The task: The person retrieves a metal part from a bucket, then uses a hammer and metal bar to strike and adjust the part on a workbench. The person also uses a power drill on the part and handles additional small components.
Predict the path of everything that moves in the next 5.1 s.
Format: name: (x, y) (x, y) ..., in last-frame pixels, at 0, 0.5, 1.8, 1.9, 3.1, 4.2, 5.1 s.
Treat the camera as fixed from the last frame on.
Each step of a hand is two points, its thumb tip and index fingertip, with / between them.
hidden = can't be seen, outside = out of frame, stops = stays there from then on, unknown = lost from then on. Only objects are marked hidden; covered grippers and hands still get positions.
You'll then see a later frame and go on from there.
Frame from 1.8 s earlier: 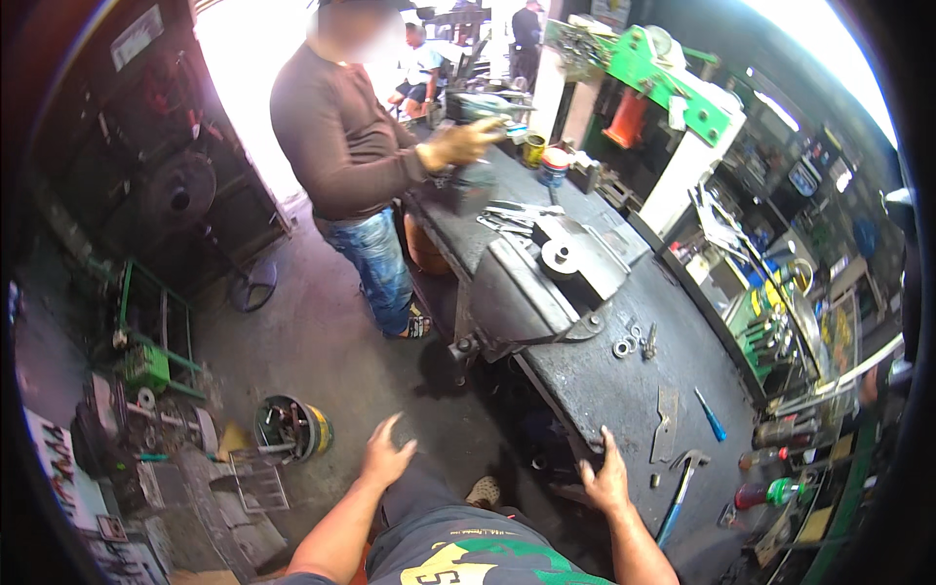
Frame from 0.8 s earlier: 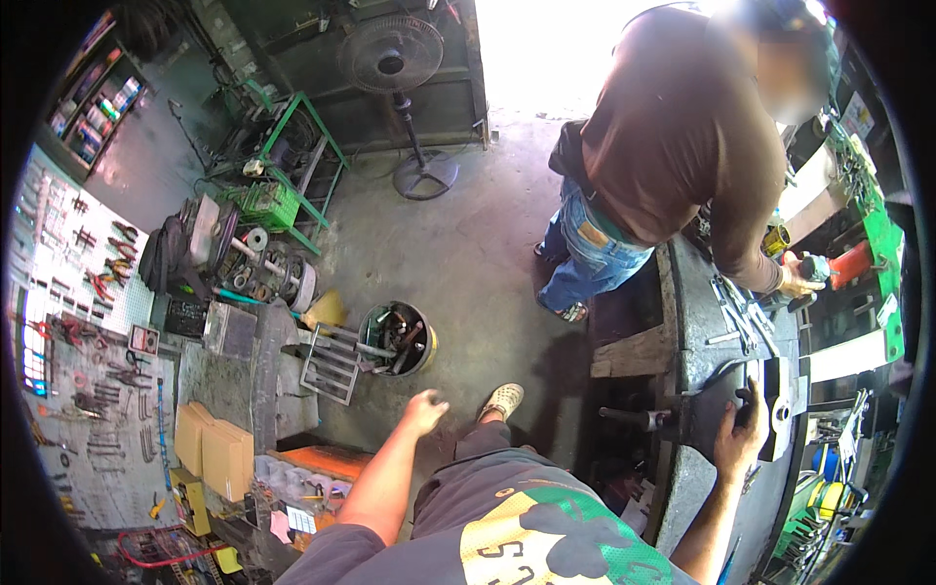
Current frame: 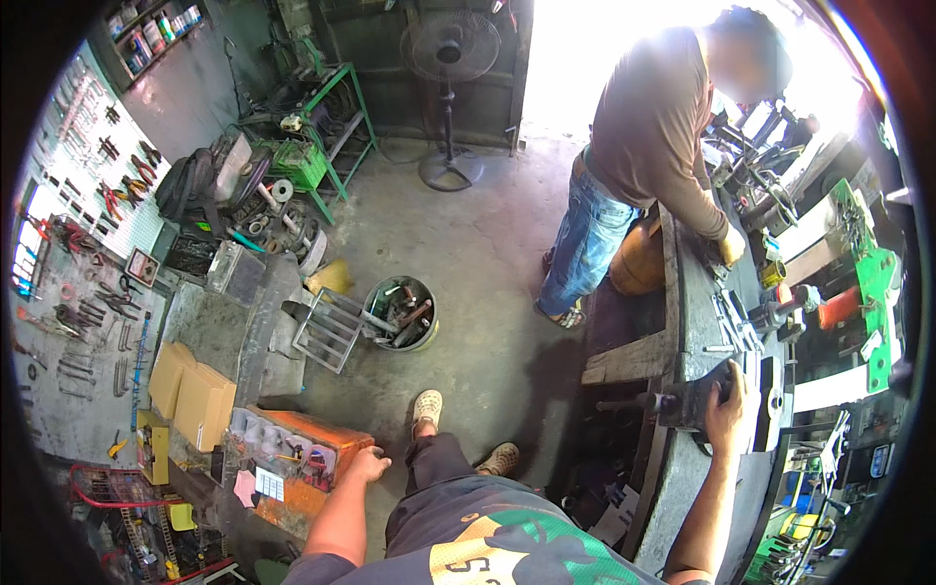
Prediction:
short-handled sledgehammer: hidden hidden hidden (366, 331) (493, 334) (580, 558) (767, 479)
left hand: (390, 462)/(379, 452) (380, 420)/(373, 413) (374, 329)/(374, 326) (371, 336)/(369, 336) (399, 385)/(405, 340) (599, 462)/(602, 452) (735, 428)/(776, 373)
right hand: (719, 387)/(734, 361) (736, 405)/(751, 378) (765, 417)/(783, 391) (766, 414)/(783, 388) (448, 339)/(462, 327) (564, 566)/(573, 557) (752, 478)/(768, 467)

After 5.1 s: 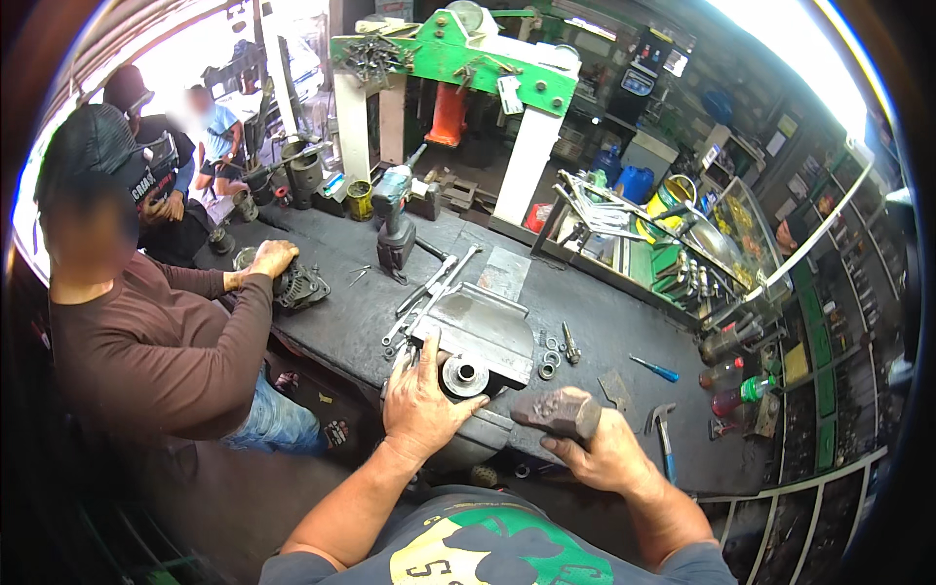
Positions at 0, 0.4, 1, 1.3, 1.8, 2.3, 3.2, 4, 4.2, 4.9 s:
short-handled sledgehammer: (562, 417) (497, 358) (523, 325) (492, 363) (545, 375) (571, 448) (587, 438) (578, 426) stops
round metal gear with hollow shaft: (465, 374) (457, 376) (461, 372) (454, 377) (454, 373) (443, 372) (450, 377) (478, 365) (467, 378) (465, 367)
steel vise handle bar: (406, 478) (406, 478) (406, 478) (406, 478) (406, 478) (406, 478) (406, 478) (406, 478) (406, 478) (354, 434)
left hand: (479, 403)/(437, 331) (481, 401)/(440, 339) (477, 396)/(435, 335) (479, 395)/(439, 336) (464, 395)/(431, 336) (437, 397)/(413, 329) (447, 395)/(416, 335) (400, 386)/(367, 344) (368, 451)/(354, 424) (338, 425)/(332, 419)
right hand: (544, 445)/(546, 412) (490, 389)/(505, 360) (502, 373)/(500, 327) (492, 388)/(508, 367) (531, 401)/(537, 375) (561, 462)/(563, 447) (579, 447)/(581, 419) (467, 394)/(466, 334) (463, 411)/(459, 352) (459, 400)/(452, 332)

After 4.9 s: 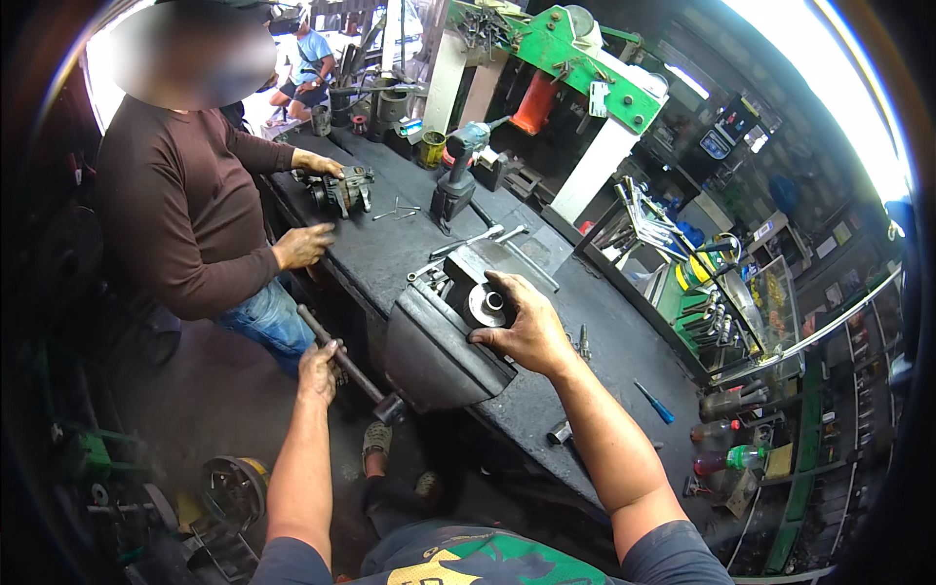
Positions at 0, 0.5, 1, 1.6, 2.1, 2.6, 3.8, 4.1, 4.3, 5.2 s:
short-handled sledgehammer: (562, 433) (562, 433) (562, 433) (562, 433) (557, 450) (588, 427) (577, 221) (525, 295) (520, 291) (539, 279)
round metal gear with hollow shaft: (490, 304) (486, 300) (479, 301) (464, 308) (426, 295) (439, 304) (492, 319) stops
steel vise handle bar: (344, 360) (441, 433) (381, 410) (381, 410) (381, 410) (381, 410) hidden hidden hidden hidden
left hand: (332, 344)/(328, 337) (426, 438)/(429, 388) (376, 385)/(367, 325) (481, 339)/(459, 280) (445, 323)/(424, 270) (461, 335)/(440, 285) (501, 341)/(476, 297) stops
right hand: (470, 340)/(487, 271) (471, 335)/(486, 268) (464, 337)/(480, 270) (565, 406)/(602, 376) (543, 452)/(563, 435) (568, 439)/(582, 414) (546, 262)/(548, 232) (512, 310)/(522, 300) (501, 312)/(512, 302) (518, 299)/(516, 286)

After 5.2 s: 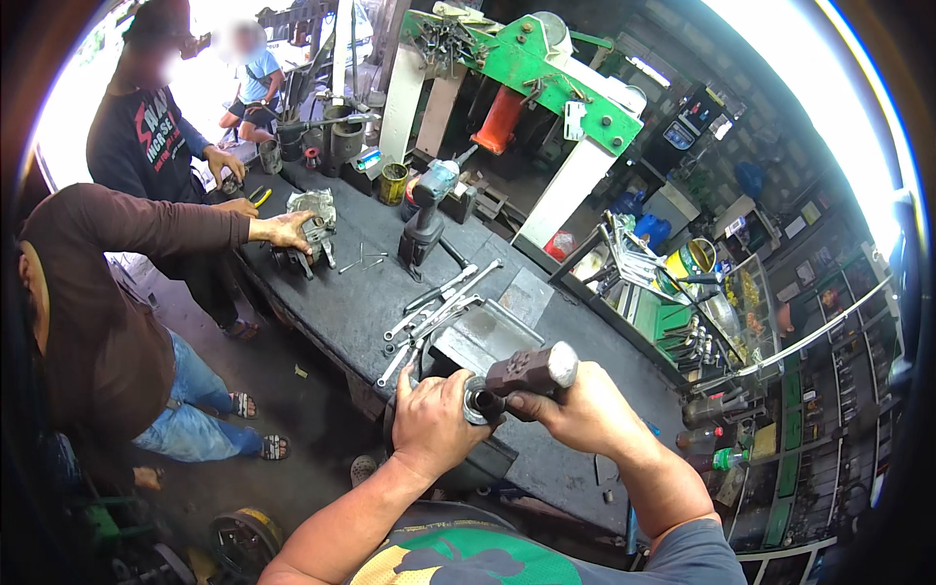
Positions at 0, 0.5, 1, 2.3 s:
short-handled sledgehammer: (532, 373) (536, 384) (515, 384) (638, 343)
right hand: (513, 399)/(509, 379) (518, 415)/(530, 384) (502, 407)/(512, 386) (569, 407)/(577, 363)

